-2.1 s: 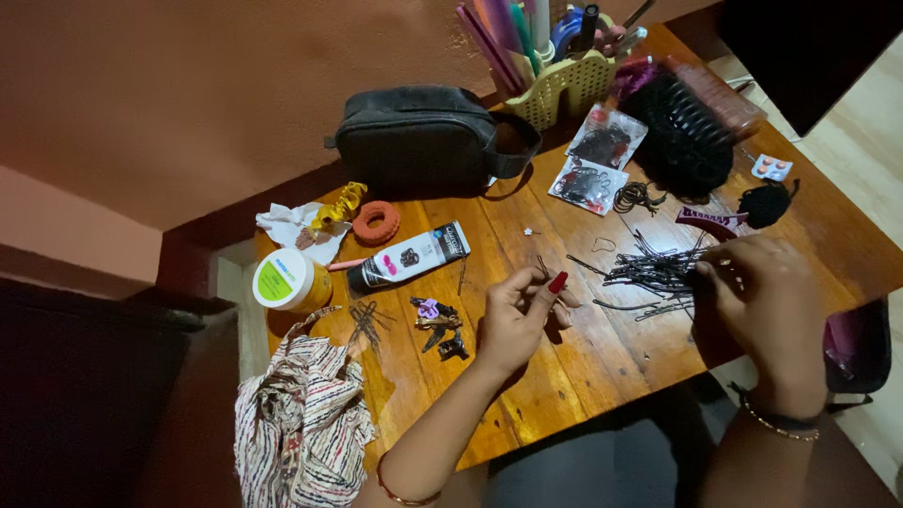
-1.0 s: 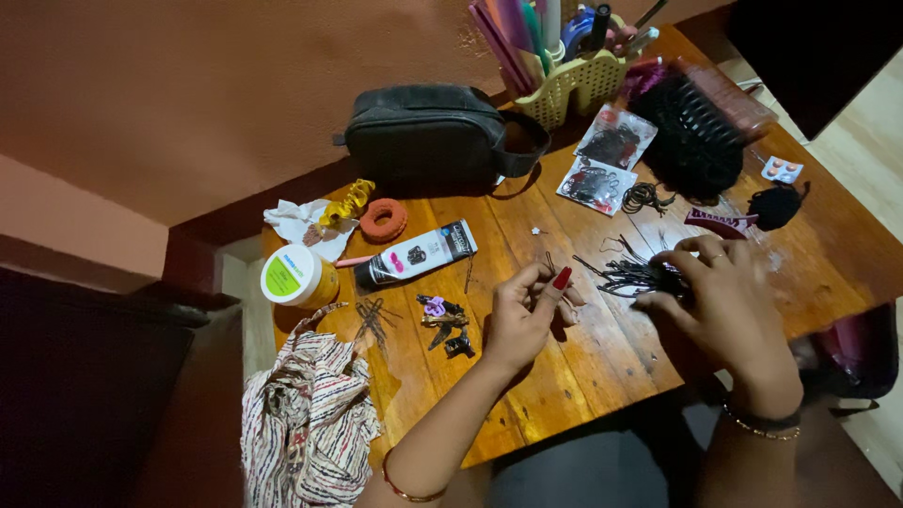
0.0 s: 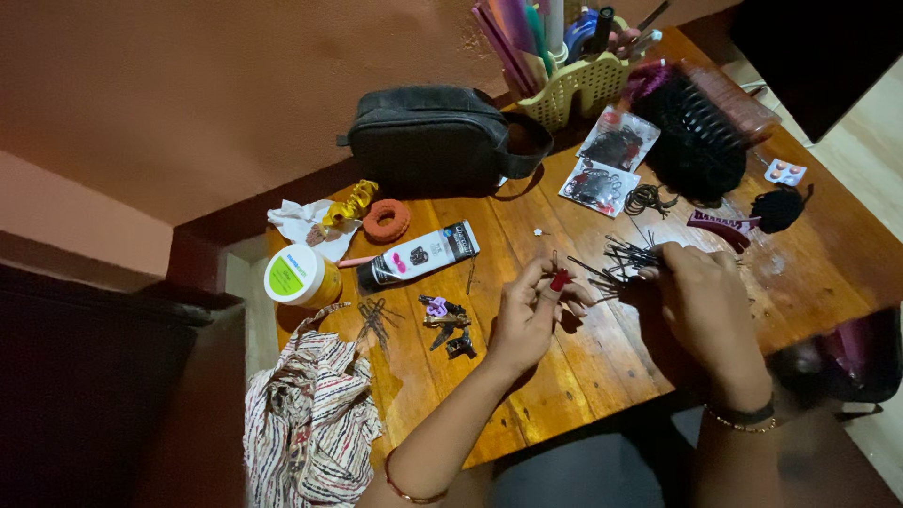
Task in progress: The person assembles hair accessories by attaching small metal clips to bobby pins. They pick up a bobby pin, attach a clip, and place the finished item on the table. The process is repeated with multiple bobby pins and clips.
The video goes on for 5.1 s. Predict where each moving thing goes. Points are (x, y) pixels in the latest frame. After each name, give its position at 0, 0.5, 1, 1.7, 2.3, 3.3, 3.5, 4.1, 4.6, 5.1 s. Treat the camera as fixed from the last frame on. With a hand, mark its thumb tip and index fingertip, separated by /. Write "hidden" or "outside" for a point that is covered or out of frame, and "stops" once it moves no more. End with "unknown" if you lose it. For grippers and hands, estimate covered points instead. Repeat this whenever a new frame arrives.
bunch of black bobby pins: (635, 262) (627, 261) (613, 255) (632, 251) (681, 253) (621, 267) (605, 272) (592, 282) (592, 303) (580, 303)
small bunch of bronze hair pins: (556, 265) (513, 289) stops
left hand: (562, 278)/(574, 279) (563, 280)/(565, 275) (573, 290)/(587, 281) (591, 324)/(596, 265) (556, 288)/(555, 253) (627, 301)/(584, 231) (638, 266)/(590, 218) (578, 241)/(567, 224) (554, 237)/(549, 236) (536, 228)/(529, 220)
right hand: (659, 275)/(661, 267) (650, 276)/(644, 262) (613, 275)/(605, 277) (631, 259)/(618, 266) (679, 262)/(678, 254) (641, 286)/(631, 265) (631, 290)/(617, 271) (595, 297)/(599, 273) (588, 318)/(597, 278) (583, 331)/(592, 274)

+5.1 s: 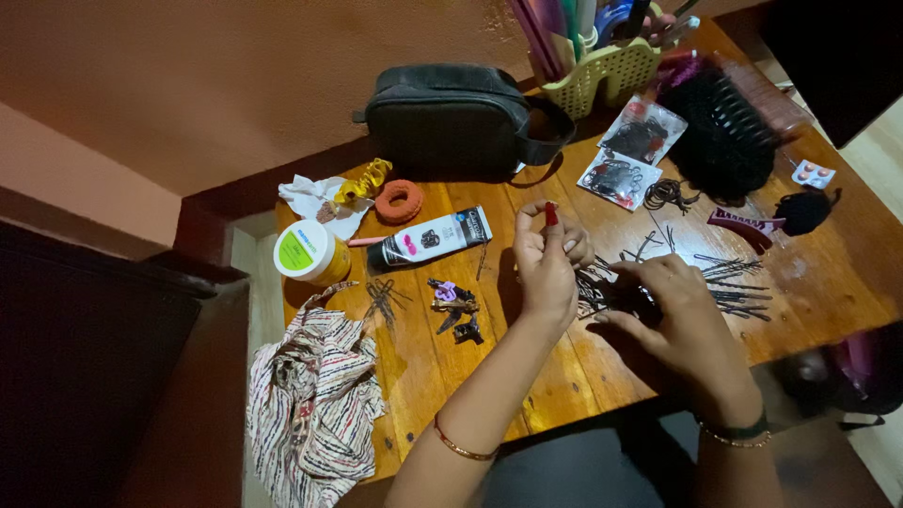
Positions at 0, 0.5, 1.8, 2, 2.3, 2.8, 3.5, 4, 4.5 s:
left hand: (562, 214)/(555, 206) (558, 215)/(553, 207) (528, 207)/(528, 209) (530, 206)/(537, 214) (572, 217)/(578, 220) (608, 231)/(618, 244) (580, 232)/(606, 240) (552, 223)/(591, 237) (551, 227)/(593, 234)
right hand: (604, 320)/(617, 264) (613, 312)/(617, 269) (624, 299)/(622, 285) (663, 314)/(644, 282) (687, 320)/(653, 289) (628, 309)/(619, 287) (605, 297)/(610, 266) (591, 289)/(620, 258) (655, 281)/(632, 265)

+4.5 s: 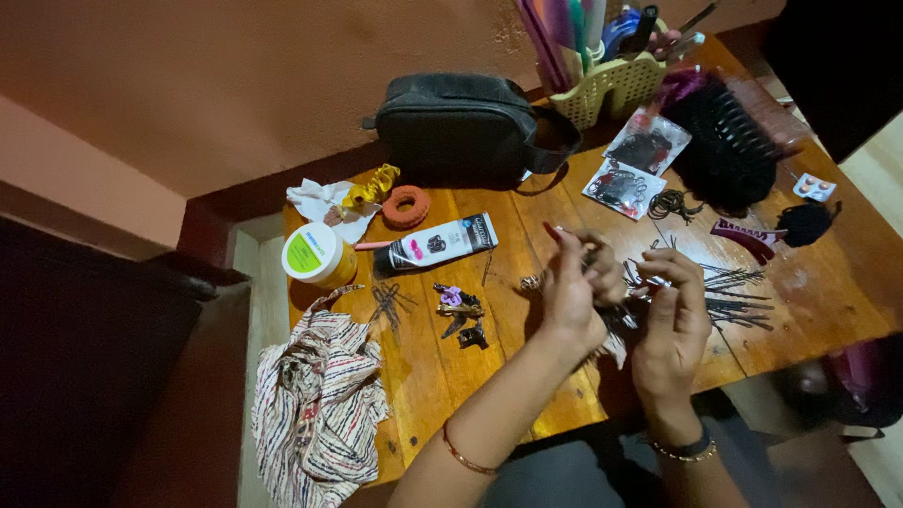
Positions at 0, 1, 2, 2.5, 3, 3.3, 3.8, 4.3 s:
bunch of black bobby pins: (629, 299) (629, 299) (629, 299) (629, 299) (629, 299) (629, 299) (629, 299) (620, 282)
left hand: (558, 233)/(600, 240) (579, 249)/(643, 249) (583, 252)/(643, 253) (566, 244)/(641, 250) (535, 230)/(595, 235) (546, 231)/(601, 240) (570, 236)/(618, 237) (539, 236)/(612, 218)
right hand: (663, 287)/(639, 271) (652, 338)/(632, 272) (658, 326)/(645, 270) (670, 321)/(640, 264) (602, 294)/(621, 285) (600, 319)/(622, 310) (603, 329)/(613, 317) (624, 308)/(610, 324)

